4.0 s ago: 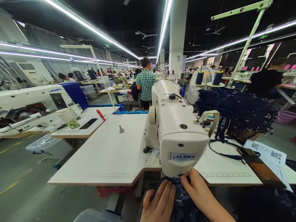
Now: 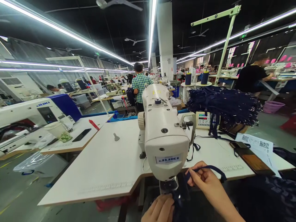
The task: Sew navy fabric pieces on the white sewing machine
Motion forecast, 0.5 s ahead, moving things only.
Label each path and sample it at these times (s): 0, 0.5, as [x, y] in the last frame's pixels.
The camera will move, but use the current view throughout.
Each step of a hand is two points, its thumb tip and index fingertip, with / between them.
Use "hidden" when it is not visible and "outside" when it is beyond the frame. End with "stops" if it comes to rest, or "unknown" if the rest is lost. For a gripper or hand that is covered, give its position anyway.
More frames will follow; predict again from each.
navy strap: [210, 168] [194, 175]
right hand: [189, 168]/[193, 172] [182, 175]/[181, 175]

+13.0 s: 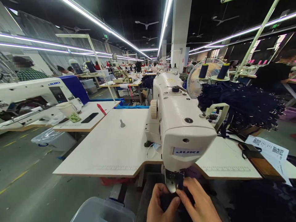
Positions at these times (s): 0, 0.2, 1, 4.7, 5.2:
navy patterned fabric piece: [171, 202] [172, 197] [185, 192] [179, 200] [185, 200]
navy strap: [180, 181] [181, 177] hidden [180, 178] [182, 175]
left hand: [176, 195]/[166, 195] [167, 190]/[160, 182] [179, 192]/[181, 183] [167, 190]/[165, 185] [179, 196]/[183, 191]
right hand: [180, 189]/[179, 191] [180, 183]/[178, 182] [181, 164]/[180, 165] [180, 182]/[180, 184] [179, 177]/[179, 173]

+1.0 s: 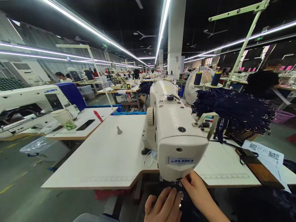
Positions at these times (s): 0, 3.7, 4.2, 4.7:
navy patterned fabric piece: [184, 204] [177, 214] [184, 213] [186, 207]
left hand: [177, 204]/[179, 194] [165, 202]/[163, 196] [177, 209]/[181, 202] unknown
right hand: [179, 173]/[178, 174] [178, 192]/[178, 195] [178, 187]/[177, 182] [178, 174]/[177, 176]

